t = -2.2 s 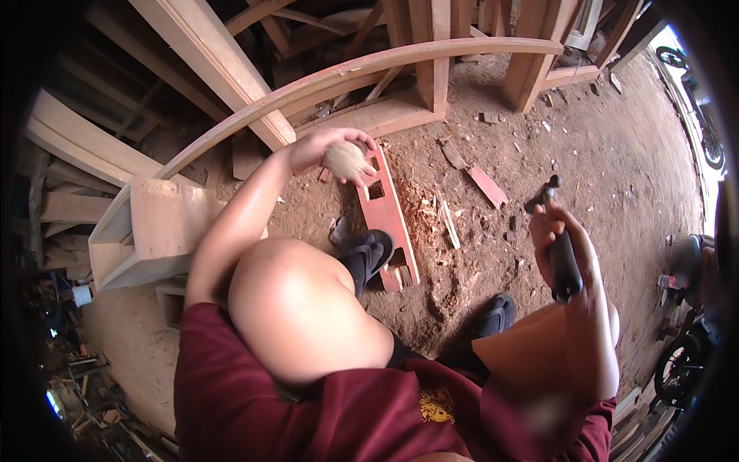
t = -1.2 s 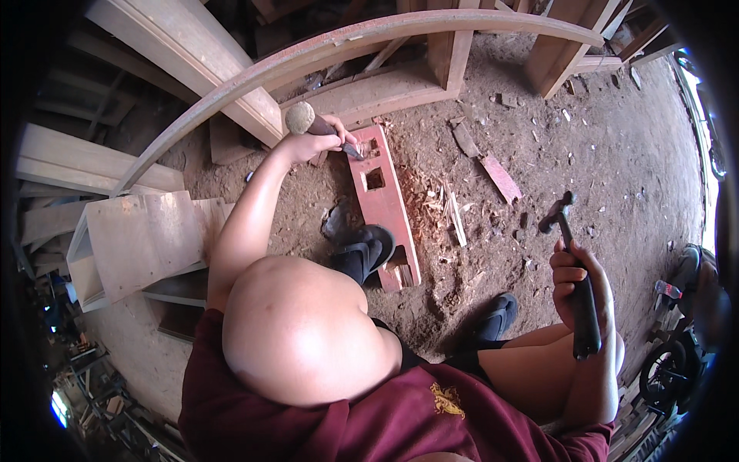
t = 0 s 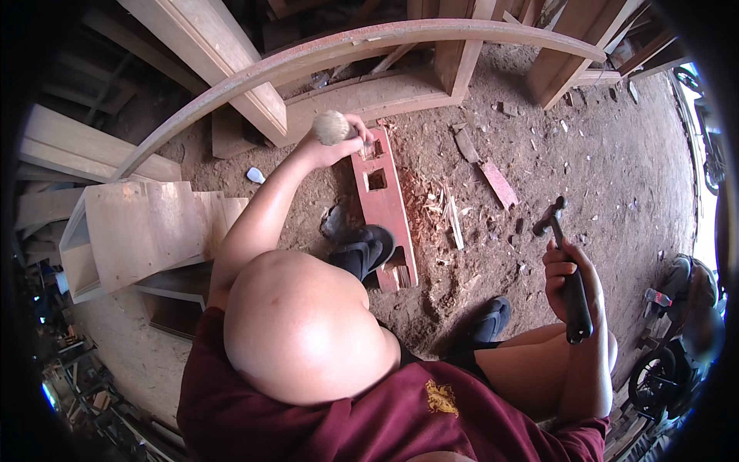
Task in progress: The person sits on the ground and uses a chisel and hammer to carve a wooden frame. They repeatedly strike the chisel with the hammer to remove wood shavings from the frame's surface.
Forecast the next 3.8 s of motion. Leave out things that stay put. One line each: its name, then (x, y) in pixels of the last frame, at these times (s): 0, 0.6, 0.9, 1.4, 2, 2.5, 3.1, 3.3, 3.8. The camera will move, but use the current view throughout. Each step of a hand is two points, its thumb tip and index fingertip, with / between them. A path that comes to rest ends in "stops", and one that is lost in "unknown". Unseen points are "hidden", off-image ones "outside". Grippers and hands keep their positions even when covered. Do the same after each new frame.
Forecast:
wooden-handled chisel: (344, 134) (348, 126) (339, 116) (346, 115) (354, 108) (368, 115) (378, 111) (375, 116) (368, 99)
ball-peen hammer with black handle: (568, 261) (566, 259) (567, 261) (567, 260) (564, 255) (547, 235) (594, 102) (409, 152) (548, 196)
left hand: (364, 141)/(364, 141) (367, 136)/(367, 137) (361, 123)/(361, 126) (364, 116)/(364, 118) (370, 107)/(368, 111) (386, 117)/(378, 121) (391, 114)/(381, 123) (392, 115)/(384, 121) (382, 100)/(377, 108)
right hand: (569, 240)/(556, 242) (566, 239)/(553, 241) (569, 240)/(555, 242) (567, 240)/(554, 242) (567, 236)/(549, 237) (534, 239)/(532, 242) (521, 133)/(491, 151) (411, 172)/(427, 188) (543, 202)/(535, 229)

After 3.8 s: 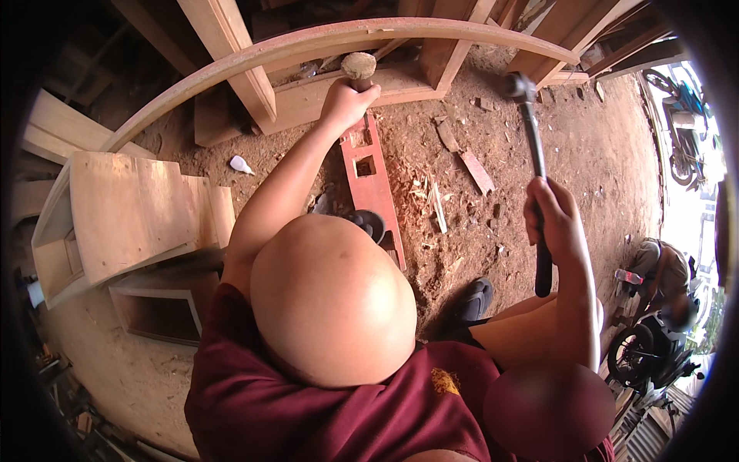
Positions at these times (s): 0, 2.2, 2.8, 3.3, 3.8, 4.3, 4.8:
wooden-handled chisel: (361, 88) (373, 107) (349, 103) (349, 161) (350, 148) (366, 140) (371, 145)
ball-peen hammer with black handle: (539, 171) (577, 105) (500, 182) (511, 180) (489, 193) (495, 170) (427, 192)
left hand: (376, 89)/(370, 97) (388, 109)/(378, 110) (367, 99)/(367, 107) (372, 150)/(370, 151) (373, 137)/(370, 142) (387, 134)/(379, 136) (389, 144)/(384, 136)
right hand: (535, 176)/(529, 200) (530, 125)/(507, 137) (500, 191)/(499, 214) (512, 186)/(507, 212) (494, 224)/(488, 235) (485, 207)/(485, 217) (427, 209)/(441, 213)

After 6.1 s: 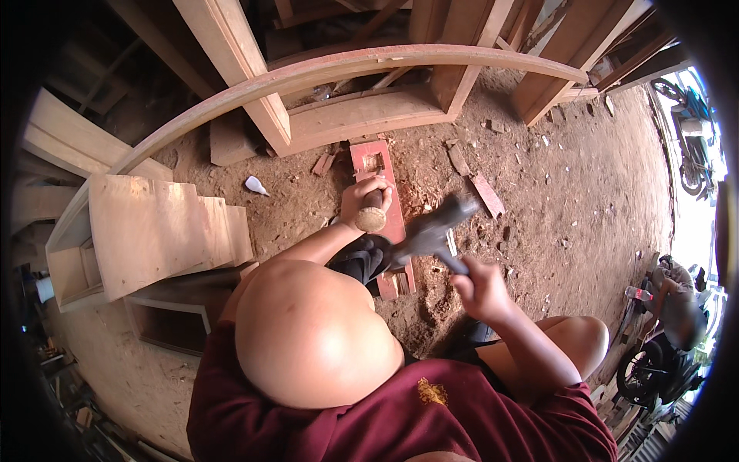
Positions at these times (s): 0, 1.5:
ball-peen hammer with black handle: (455, 263) (428, 260)
right hand: (447, 276)/(458, 270) (425, 270)/(442, 264)

